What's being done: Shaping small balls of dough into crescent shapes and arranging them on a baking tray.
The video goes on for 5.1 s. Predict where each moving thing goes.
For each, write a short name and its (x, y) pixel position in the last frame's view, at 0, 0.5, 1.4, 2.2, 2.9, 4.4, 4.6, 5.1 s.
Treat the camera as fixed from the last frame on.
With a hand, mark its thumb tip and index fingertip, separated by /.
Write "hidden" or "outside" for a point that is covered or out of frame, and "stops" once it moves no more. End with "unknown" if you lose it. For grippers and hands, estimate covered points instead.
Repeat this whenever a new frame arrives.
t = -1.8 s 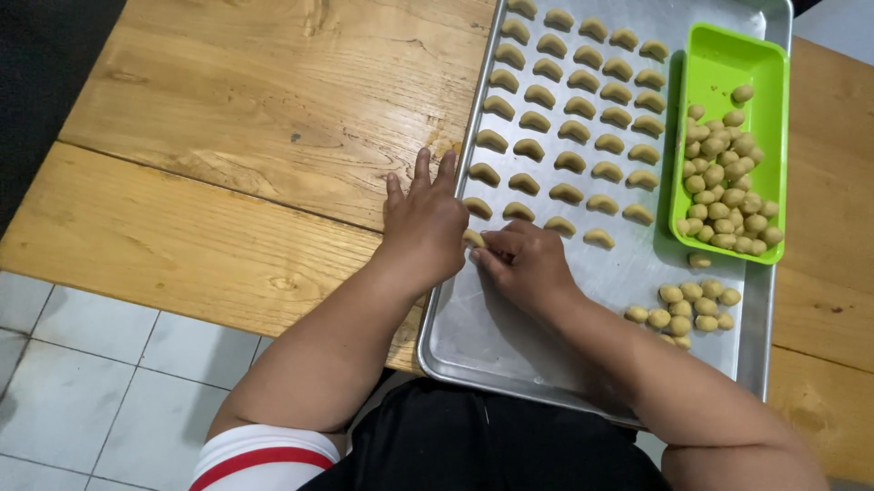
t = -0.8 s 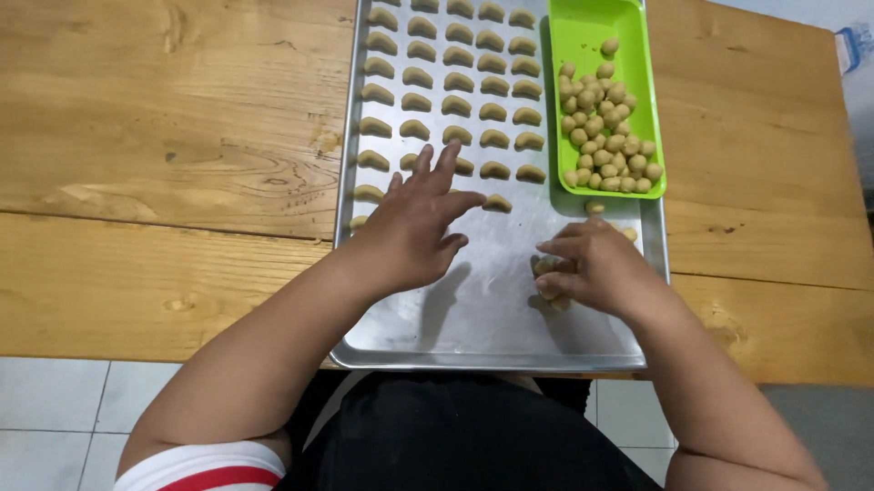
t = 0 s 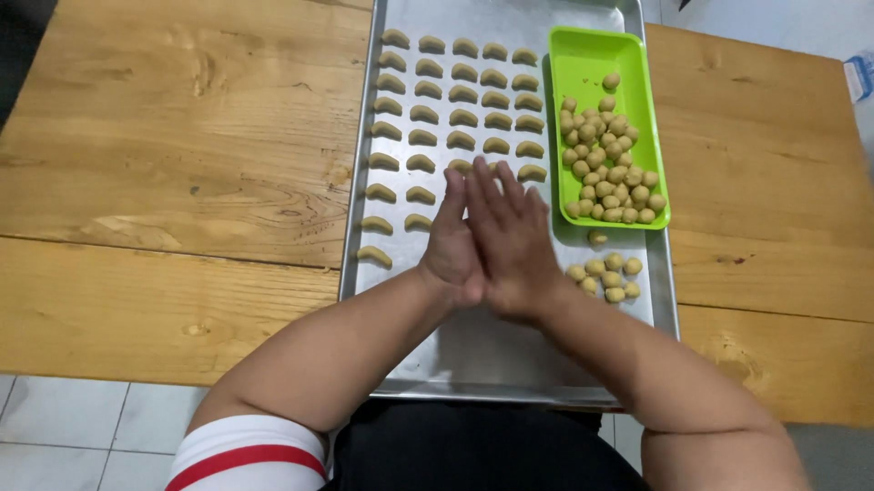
piece of dough: hidden hidden hidden hidden hidden (438, 244) (423, 257) (409, 263)
left hand: (453, 165)/(520, 182) (451, 179)/(538, 185) (437, 184)/(527, 169) (449, 242)/(540, 165) (436, 180)/(537, 171) (410, 184)/(407, 147) (397, 237)/(399, 226) (375, 265)/(382, 245)
right hand: (461, 300)/(467, 180) (480, 259)/(545, 146) (455, 321)/(516, 189) (452, 271)/(541, 166) (450, 337)/(504, 195) (444, 245)/(443, 228) (432, 259)/(429, 244) (416, 267)/(416, 253)

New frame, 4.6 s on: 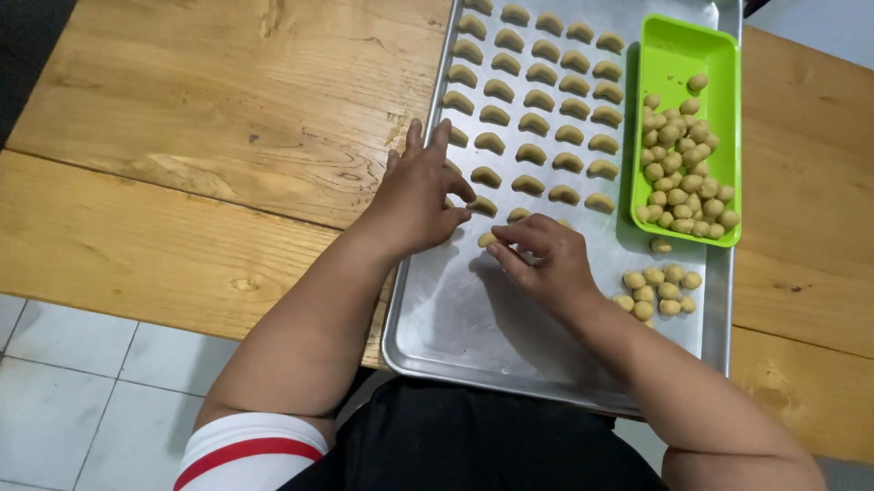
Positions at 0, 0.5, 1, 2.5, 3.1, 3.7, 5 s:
piece of dough: (489, 240) (469, 243) (477, 242) stops
piece of dough: hidden hidden hidden hidden (572, 254) (557, 266) (562, 252)
left hand: (464, 215)/(467, 204) (435, 241)/(444, 221) (432, 243)/(441, 220) (511, 146)/(602, 169) (513, 251)/(625, 147) (526, 168)/(605, 164) (536, 188)/(639, 181)
right hand: (496, 243)/(494, 228) (475, 248)/(476, 234) (497, 252)/(504, 225) (567, 242)/(629, 144) (539, 272)/(634, 163) (517, 300)/(612, 181) (532, 265)/(625, 149)

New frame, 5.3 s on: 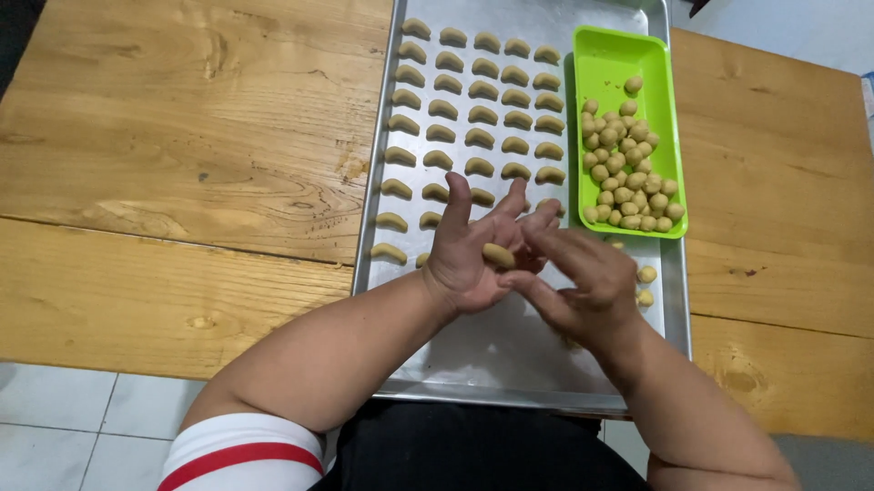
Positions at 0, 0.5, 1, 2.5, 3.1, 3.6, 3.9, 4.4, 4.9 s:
piece of dough: (498, 255) (487, 259) (478, 262) hidden hidden hidden hidden hidden hidden
left hand: (439, 174)/(525, 175) (531, 195)/(515, 137) (434, 127)/(434, 104) (491, 174)/(532, 188) (484, 187)/(544, 217) (466, 186)/(564, 193) (471, 206)/(560, 206) (465, 187)/(558, 181) (464, 199)/(567, 181)
right hand: (492, 282)/(515, 229) (504, 247)/(499, 249) (481, 269)/(480, 253) (483, 254)/(493, 220) (479, 335)/(510, 203) (497, 271)/(569, 153) (496, 279)/(578, 158) (453, 376)/(515, 226) (499, 285)/(587, 161)

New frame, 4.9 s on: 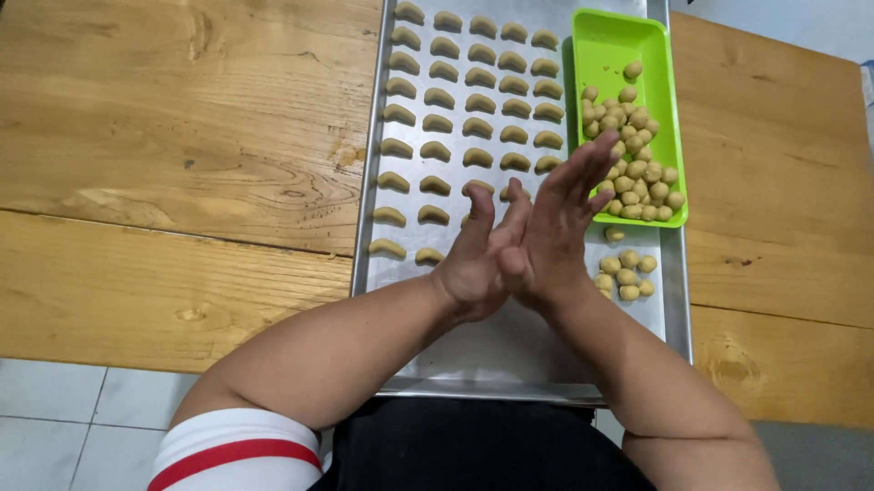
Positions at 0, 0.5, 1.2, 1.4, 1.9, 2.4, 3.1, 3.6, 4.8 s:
piece of dough: hidden hidden (522, 264) (523, 253) (525, 236) (513, 223) stops
left hand: (463, 185)/(568, 168) (455, 182)/(578, 159) (509, 213)/(519, 161) (549, 234)/(541, 166) (460, 155)/(442, 119) (486, 160)/(458, 122) (377, 163)/(365, 162) (372, 155)/(361, 153) (495, 174)/(572, 193)
right hand: (498, 276)/(588, 148) (468, 317)/(534, 183) (516, 268)/(516, 252) (527, 258)/(525, 266) (526, 241)/(528, 223) (514, 232)/(516, 214) (501, 293)/(496, 285) (548, 335)/(551, 301) (505, 349)/(526, 212)

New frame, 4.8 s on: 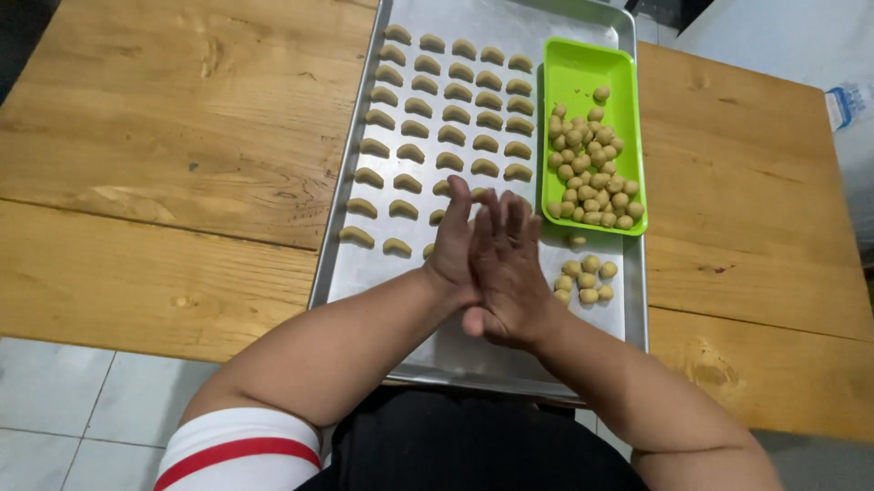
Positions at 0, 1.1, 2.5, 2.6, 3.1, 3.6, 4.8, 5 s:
piece of dough: hidden hidden (491, 259) (492, 256) (497, 240) hidden hidden hidden
left hand: (456, 177)/(525, 195) (475, 198)/(556, 198) (460, 173)/(534, 166) (456, 184)/(545, 186) (461, 172)/(500, 159) (523, 202)/(497, 144) (514, 232)/(511, 221) (542, 207)/(531, 196)
right hand: (460, 332)/(480, 210) (503, 222)/(572, 155) (476, 278)/(532, 168) (502, 255)/(556, 146) (488, 247)/(492, 228) (502, 241)/(500, 244) (584, 220)/(585, 207) (645, 194)/(652, 183)

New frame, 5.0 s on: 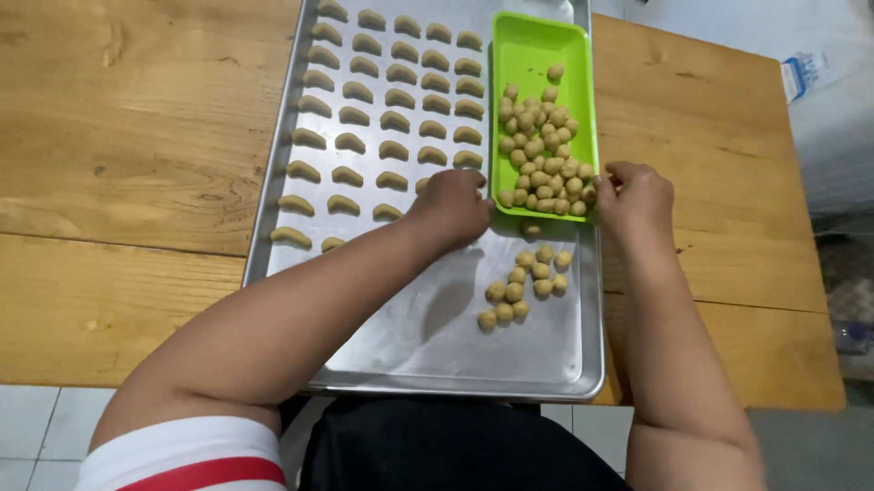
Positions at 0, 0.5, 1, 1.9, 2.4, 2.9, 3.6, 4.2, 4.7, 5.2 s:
green plastic tray of dough balls: (544, 116) (547, 122) (609, 107) (649, 212) stops
piece of dough: (530, 230) (530, 230) (530, 230) (530, 230) (520, 238) (499, 231) hidden hidden hidden hidden
left hand: (491, 200)/(480, 189) (501, 166)/(484, 161) (542, 171)/(531, 157) (613, 262)/(594, 253) (545, 164)/(528, 162) (475, 137)/(549, 178) (426, 321)/(474, 185) (438, 171)/(514, 180) (439, 173)/(507, 184) (433, 155)/(535, 165)
right hand: (601, 180)/(608, 168) (587, 152)/(591, 161) (644, 140)/(642, 157) (673, 237)/(682, 245) (522, 234)/(519, 224) (525, 226)/(525, 117) (473, 205)/(529, 144) (420, 349)/(483, 200) (476, 186)/(550, 134) (435, 291)/(506, 173)

